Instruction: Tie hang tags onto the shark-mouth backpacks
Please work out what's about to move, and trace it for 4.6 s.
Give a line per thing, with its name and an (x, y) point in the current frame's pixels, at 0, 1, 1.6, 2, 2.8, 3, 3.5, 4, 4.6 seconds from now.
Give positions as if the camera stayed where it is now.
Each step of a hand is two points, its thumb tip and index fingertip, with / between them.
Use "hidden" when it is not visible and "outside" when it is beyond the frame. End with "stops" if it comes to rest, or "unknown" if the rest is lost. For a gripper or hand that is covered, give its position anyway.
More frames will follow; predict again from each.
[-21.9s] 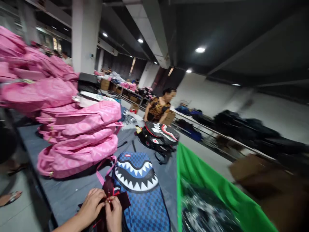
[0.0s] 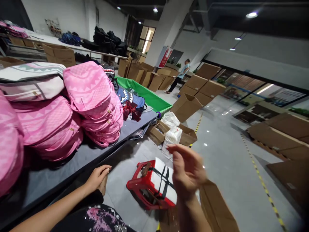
bunch of red hang tags: (131, 111) (142, 102) (138, 104) (138, 103) (135, 103) (135, 108) (131, 113) (138, 114) (138, 114)
left hand: (110, 168)/(112, 167) (133, 107)/(131, 106) (134, 106)/(134, 105) (137, 105)/(135, 104) (134, 102)/(131, 103) (133, 105)/(131, 107) (130, 108)/(126, 108) (148, 112)/(148, 113) (146, 115)/(146, 115)
right hand: (168, 145)/(168, 139) (146, 113)/(144, 113) (136, 107)/(134, 108) (137, 106)/(135, 108) (150, 110)/(149, 111) (150, 110)/(150, 112) (146, 112)/(146, 114) (149, 115)/(149, 116) (150, 113)/(147, 113)

